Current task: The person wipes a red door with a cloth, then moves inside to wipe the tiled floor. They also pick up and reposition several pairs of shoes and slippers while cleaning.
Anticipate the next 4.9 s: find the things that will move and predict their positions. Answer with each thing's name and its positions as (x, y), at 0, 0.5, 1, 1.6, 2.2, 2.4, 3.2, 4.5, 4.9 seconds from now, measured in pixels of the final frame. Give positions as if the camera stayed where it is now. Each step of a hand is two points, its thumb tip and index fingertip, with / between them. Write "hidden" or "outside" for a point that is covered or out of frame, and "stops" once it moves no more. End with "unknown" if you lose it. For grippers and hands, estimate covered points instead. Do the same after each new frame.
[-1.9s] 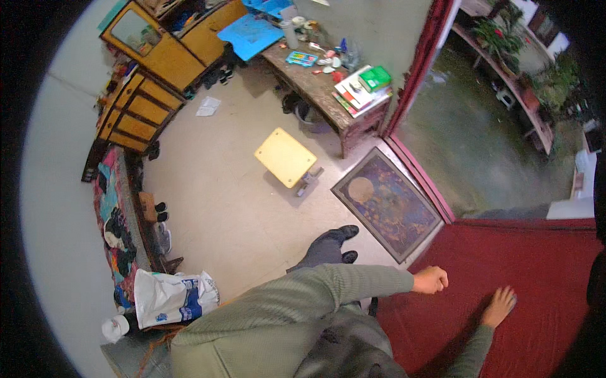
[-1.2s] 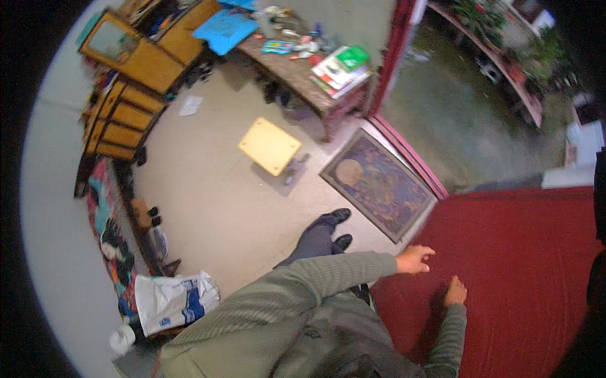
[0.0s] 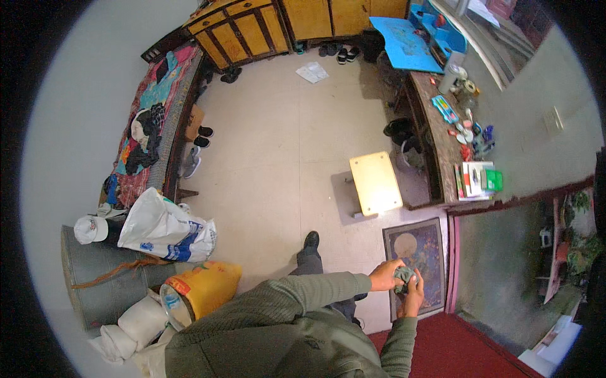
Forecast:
grey-green cleaning cloth: (404, 278) (343, 172) (334, 101) (320, 61) (319, 42) (321, 46) (321, 52) (316, 53) (316, 53)
black slip-on shoe with white sole: (342, 56) (342, 56) (342, 56) (342, 56) (342, 56) (342, 56) (345, 56) (351, 47) (351, 47)
left hand: (402, 283)/(403, 267) (345, 168)/(343, 164) (329, 99)/(329, 100) (325, 60)/(323, 61) (322, 43)/(322, 46) (324, 47)/(324, 50) (322, 50)/(321, 52) (317, 51)/(314, 54) (317, 51)/(314, 53)
right hand: (414, 276)/(416, 268) (351, 168)/(349, 167) (337, 101)/(341, 101) (325, 56)/(326, 61) (320, 41)/(321, 36) (322, 45)/(320, 40) (349, 61)/(353, 61) (332, 56)/(330, 52) (340, 55)/(339, 53)

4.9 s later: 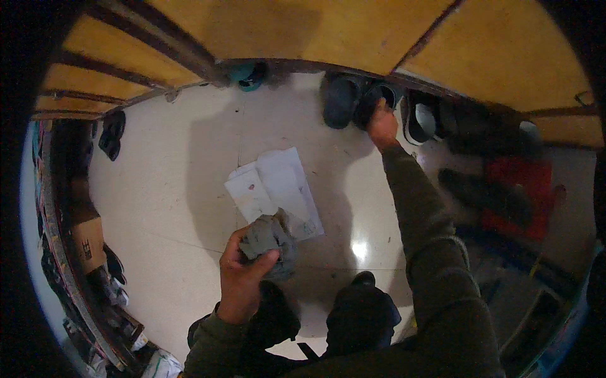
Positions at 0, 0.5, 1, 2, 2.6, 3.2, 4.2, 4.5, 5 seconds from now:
grey-green cleaning cloth: (269, 243) (268, 244) (261, 242) (282, 221) (439, 152) (380, 178) (376, 193) (357, 182) (360, 193)
dark grey slipper: (338, 100) (338, 100) (353, 98) (359, 99) stops
dark grey slipper: (375, 102) (391, 110) stops
left hand: (274, 253)/(260, 227) (274, 255)/(261, 229) (271, 250)/(257, 225) (296, 231)/(284, 204) (310, 236)/(312, 218) (330, 214)/(334, 185) (323, 214)/(330, 191) (263, 204)/(224, 215) (275, 212)/(250, 206)
right hand: (370, 115)/(368, 102) (362, 120)/(362, 99) (358, 113)/(367, 94) (318, 191)/(314, 171) (429, 148)/(439, 145) (390, 185)/(393, 171) (385, 201)/(388, 180) (359, 201)/(358, 177) (367, 208)/(360, 190)

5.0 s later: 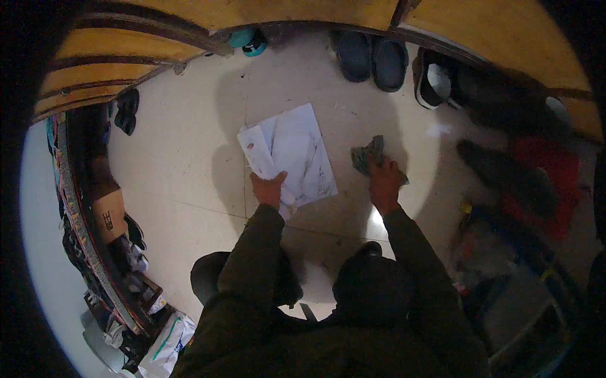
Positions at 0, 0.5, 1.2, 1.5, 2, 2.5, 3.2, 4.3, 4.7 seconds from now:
grey-green cleaning cloth: (373, 158) (373, 196) hidden hidden hidden (360, 195) (360, 195) (354, 123) (334, 82)
white paper sheets: (288, 158) (315, 148) (355, 155) (375, 160) (399, 175) (414, 289) hidden hidden hidden
left hand: (284, 174)/(260, 168) (307, 157)/(304, 147) (347, 168)/(333, 150) (354, 159)/(349, 151) (403, 180)/(403, 165) (401, 302)/(411, 291) (390, 265)/(393, 255) (335, 119)/(354, 110) (334, 79)/(342, 62)
right hand: (379, 174)/(372, 155) (357, 209)/(352, 193) (385, 197)/(377, 185) (383, 198)/(386, 195) (387, 241)/(408, 219) (374, 323)/(397, 318) (367, 371)/(367, 366) (355, 267)/(357, 257) (378, 313)/(377, 302)

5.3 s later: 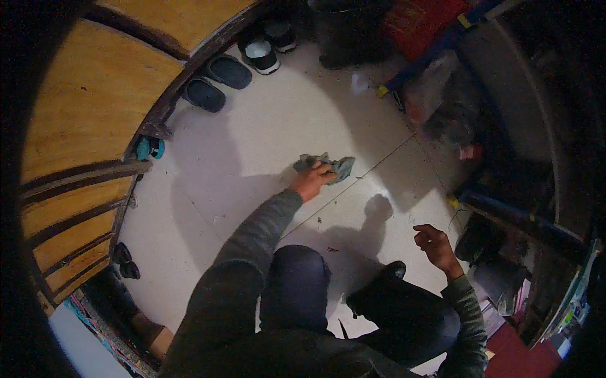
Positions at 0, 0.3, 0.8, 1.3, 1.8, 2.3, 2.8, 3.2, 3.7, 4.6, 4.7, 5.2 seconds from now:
grey-green cleaning cloth: (326, 167) (275, 113) (333, 152) (290, 83) (334, 126) (299, 142) (342, 179) (333, 183) (333, 183) (300, 161) (260, 145) (288, 173)
left hand: (318, 179)/(336, 171) (275, 131)/(279, 116) (327, 155)/(335, 146) (290, 98)/(287, 79) (328, 153)/(343, 137) (285, 149)/(290, 136) (328, 189)/(337, 176) (292, 216)/(301, 195) (240, 310)/(247, 297) (157, 215)/(163, 206) (151, 216)/(157, 208) (144, 218)/(148, 210)
right hand: (420, 237)/(414, 230) (426, 247)/(420, 238) (432, 244)/(427, 234) (459, 267)/(450, 261) (435, 233)/(433, 224) (411, 232)/(408, 222) (407, 248)/(402, 238) (387, 257)/(385, 244) (329, 300)/(328, 288) (304, 164)/(311, 150) (262, 149)/(264, 137) (291, 184)/(291, 165)

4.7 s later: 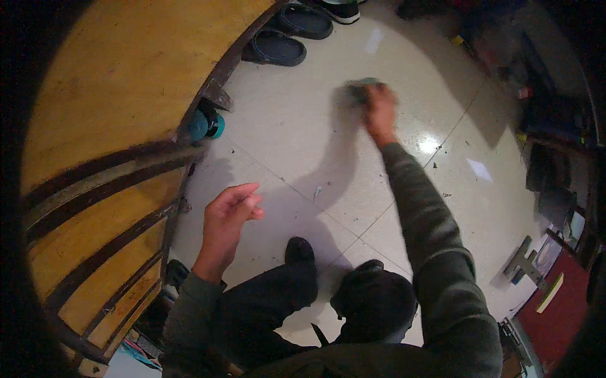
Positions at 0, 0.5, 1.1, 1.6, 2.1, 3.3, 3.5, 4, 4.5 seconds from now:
grey-green cleaning cloth: (364, 93) (395, 121) (376, 146) (290, 131) (273, 106) (346, 177) (340, 185) (235, 129) (273, 192)
left hand: (251, 199)/(253, 187) (239, 205)/(242, 193) (169, 223)/(167, 205) (286, 149)/(278, 116) (269, 110)/(269, 92) (333, 186)/(343, 177) (321, 186)/(330, 181) (221, 143)/(219, 127) (265, 187)/(267, 182)
right hand: (361, 99)/(362, 85) (394, 134)/(392, 113) (371, 150)/(364, 139) (311, 148)/(308, 120) (430, 257)/(429, 245) (422, 272)/(425, 260) (418, 256)/(419, 241) (410, 243)/(411, 227) (402, 237)/(403, 222)

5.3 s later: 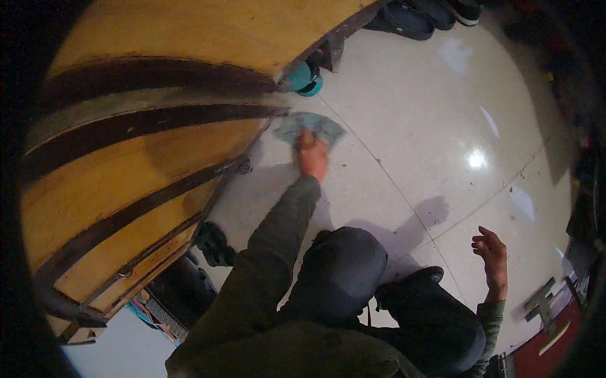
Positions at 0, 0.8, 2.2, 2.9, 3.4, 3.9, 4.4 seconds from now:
grey-green cleaning cloth: (310, 130) (395, 186) (426, 174) (407, 194) (394, 139) (362, 209) (379, 186)
left hand: (325, 144)/(321, 133) (376, 194)/(391, 187) (409, 170)/(421, 170) (372, 186)/(386, 174) (342, 225)/(336, 206) (348, 236)/(340, 212) (362, 201)/(378, 190)
right hand: (478, 242)/(479, 228) (478, 241)/(479, 227) (478, 254)/(480, 240) (406, 216)/(395, 193) (404, 144)/(398, 122) (357, 207)/(345, 195) (419, 308)/(417, 299)

